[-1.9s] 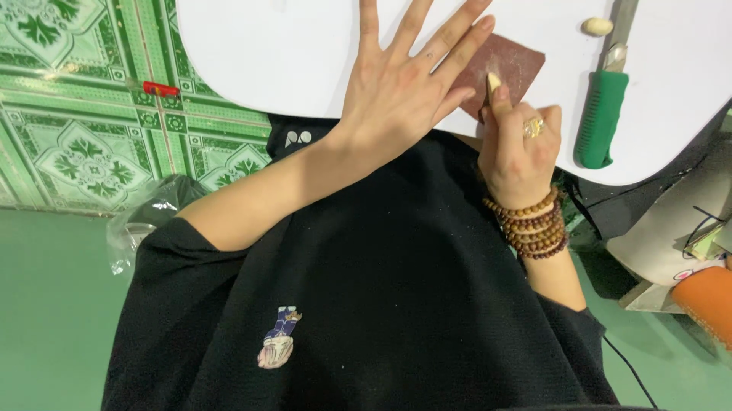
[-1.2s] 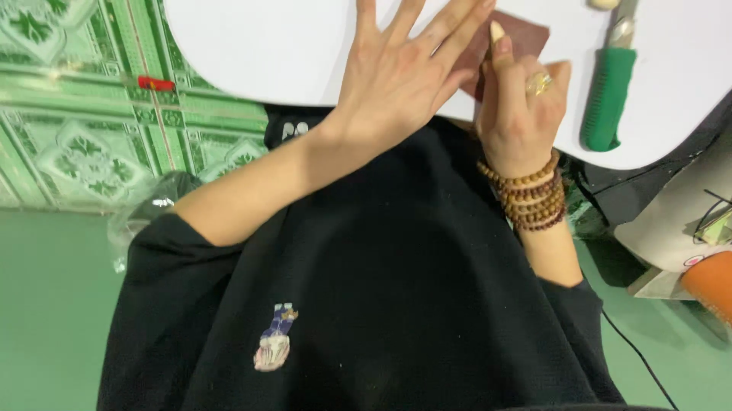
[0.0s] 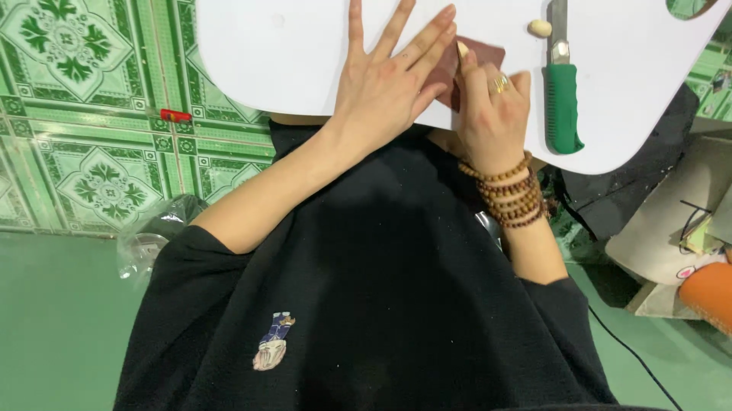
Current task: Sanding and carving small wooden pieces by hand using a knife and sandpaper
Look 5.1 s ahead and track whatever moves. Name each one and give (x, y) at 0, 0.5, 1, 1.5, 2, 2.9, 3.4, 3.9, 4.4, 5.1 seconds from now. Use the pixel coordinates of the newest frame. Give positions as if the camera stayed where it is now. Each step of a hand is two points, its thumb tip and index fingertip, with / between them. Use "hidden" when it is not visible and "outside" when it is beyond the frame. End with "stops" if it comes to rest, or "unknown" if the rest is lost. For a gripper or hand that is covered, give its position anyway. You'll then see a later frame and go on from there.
small pointed wooden piece: (463, 51) (470, 86) (470, 77) (481, 103) (498, 113) (503, 98) (503, 96) (493, 87) (475, 72) (469, 82)
left hand: (447, 87)/(457, 21) (449, 91)/(459, 26) (448, 94)/(460, 30) (448, 93)/(457, 27) (449, 94)/(458, 29) (449, 93)/(453, 30) (447, 93)/(452, 31) (446, 93)/(453, 27) (447, 90)/(471, 43) (446, 97)/(464, 37)
right hand: (467, 65)/(464, 77) (483, 105)/(474, 92) (478, 96)/(472, 73) (488, 118)/(486, 97) (502, 123)/(504, 101) (496, 119)/(515, 79) (494, 116)/(513, 81) (499, 101)/(516, 80) (480, 93)/(483, 71) (470, 100)/(471, 87)

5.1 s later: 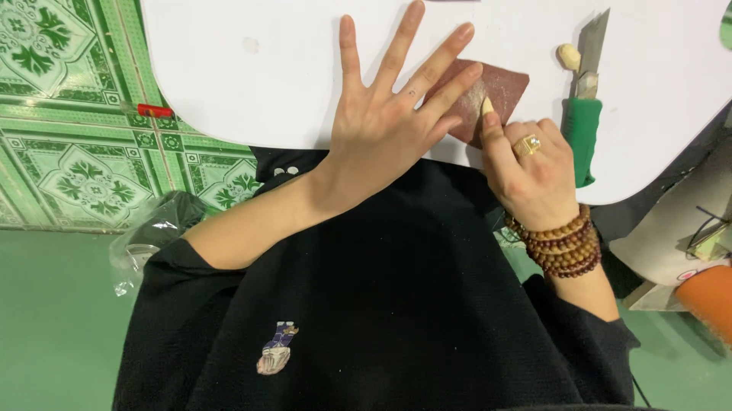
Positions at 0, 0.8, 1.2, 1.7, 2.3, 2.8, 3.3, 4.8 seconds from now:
small pointed wooden piece: (487, 108) (487, 104) (491, 108) (494, 129) (545, 152) (536, 139) (530, 144) (489, 99)
right hand: (487, 129)/(490, 114) (491, 124)/(487, 108) (492, 128)/(492, 106) (501, 152)/(495, 125) (557, 167)/(546, 137) (545, 155)/(534, 131) (533, 156)/(533, 131) (519, 133)/(498, 98)

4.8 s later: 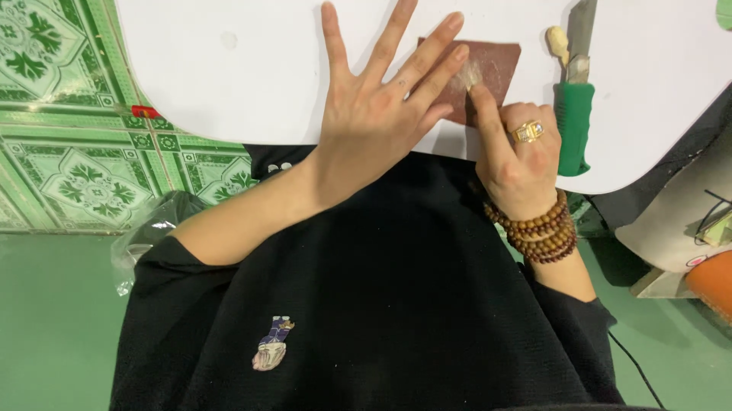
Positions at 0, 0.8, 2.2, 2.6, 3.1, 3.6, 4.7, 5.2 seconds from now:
small pointed wooden piece: (472, 85) (469, 95) (461, 99) (465, 102) (469, 80) (478, 55) (481, 77) (474, 58)
reddish-brown sandpaper square: (469, 81) (468, 86) (452, 67) stops
left hand: (454, 110)/(474, 36) (452, 107)/(475, 38) (459, 107)/(485, 41) (460, 112)/(488, 39) (462, 116)/(481, 17) (461, 114)/(486, 20) (458, 110)/(481, 9) (454, 102)/(477, 11)
right hand: (504, 118)/(481, 83) (494, 111)/(477, 94) (471, 107)/(468, 93) (472, 113)/(475, 97) (483, 85)/(481, 71) (492, 72)/(485, 49) (483, 81)/(490, 53) (479, 74)/(482, 57)

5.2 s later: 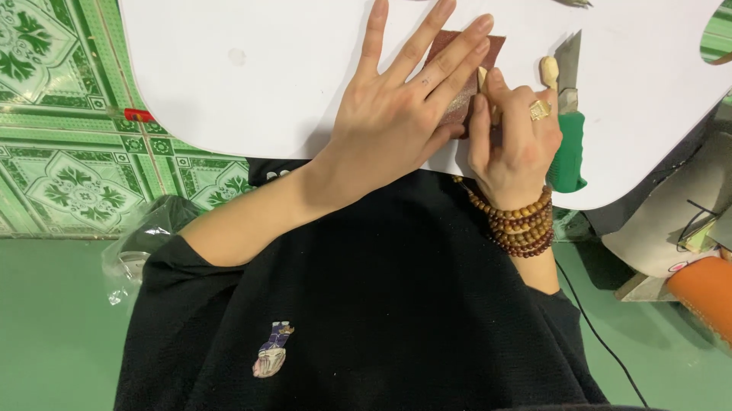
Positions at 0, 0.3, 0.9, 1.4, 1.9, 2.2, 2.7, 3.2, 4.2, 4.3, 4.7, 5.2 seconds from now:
small pointed wooden piece: (483, 79) (479, 84) (476, 83) (471, 105) (473, 83) (469, 96) (478, 68) (473, 87) (501, 129) (526, 155) (560, 202) (541, 158)
reddish-brown sandpaper square: (461, 83) (458, 83) (458, 83) (462, 83) (455, 78) (455, 81) (458, 69) (456, 74) (452, 86) (453, 87) stops
left hand: (460, 119)/(487, 35) (464, 116)/(490, 36) (473, 126)/(487, 34) (481, 133)/(490, 36) (465, 123)/(479, 37) (465, 130)/(485, 32) (461, 127)/(478, 35) (470, 122)/(479, 27) (462, 134)/(482, 39) (468, 134)/(488, 40) (469, 132)/(490, 41) (474, 130)/(488, 36)
right hand: (487, 95)/(490, 78) (479, 105)/(490, 82) (476, 102)/(489, 79) (473, 120)/(477, 106) (472, 99)/(497, 93) (468, 115)/(473, 101) (486, 84)/(481, 57) (474, 107)/(480, 93) (506, 142)/(511, 119) (531, 161)/(535, 143) (579, 215)/(552, 192) (558, 156)/(527, 147)

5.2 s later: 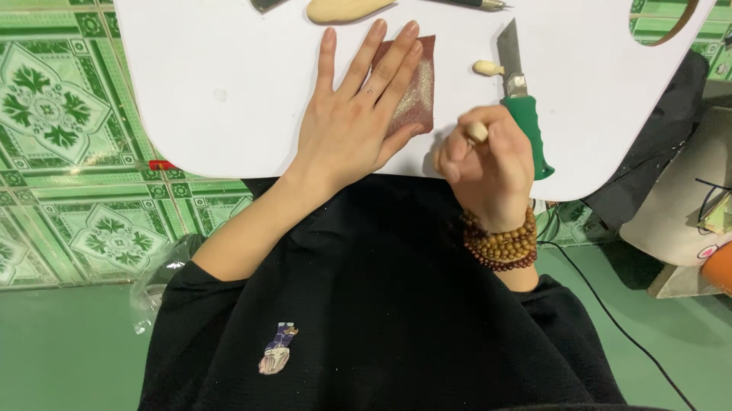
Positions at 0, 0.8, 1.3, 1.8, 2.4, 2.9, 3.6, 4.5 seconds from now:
small pointed wooden piece: (477, 132) (447, 112) (448, 100) (430, 90) (423, 99) (418, 101) (416, 97) (418, 70)
right hand: (491, 128)/(462, 125) (467, 104)/(444, 100) (440, 104)/(437, 89) (432, 110)/(436, 91) (434, 112)/(429, 93) (428, 120)/(424, 103) (424, 119)/(422, 97) (429, 95)/(423, 72)

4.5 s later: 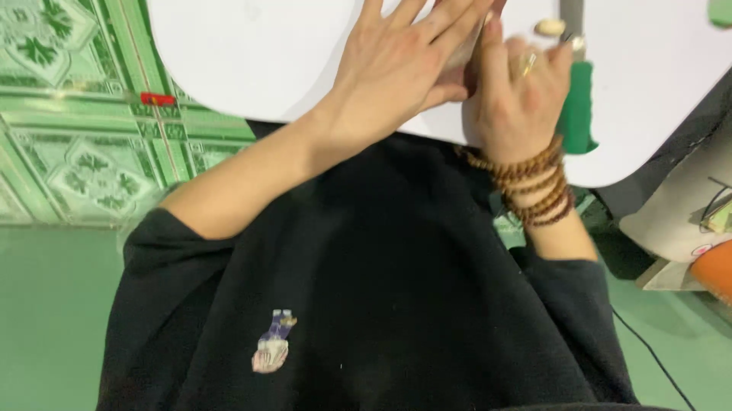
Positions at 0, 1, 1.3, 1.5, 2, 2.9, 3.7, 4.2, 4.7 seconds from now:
reddish-brown sandpaper square: (467, 41) (461, 30) stops
right hand: (497, 49)/(493, 22) (511, 47)/(503, 9) (509, 13)/outside (503, 56)/(502, 64) (514, 48)/(503, 44) (501, 42)/(502, 30) (486, 80)/(480, 69) (488, 78)/(481, 62) (485, 66)/(483, 49)

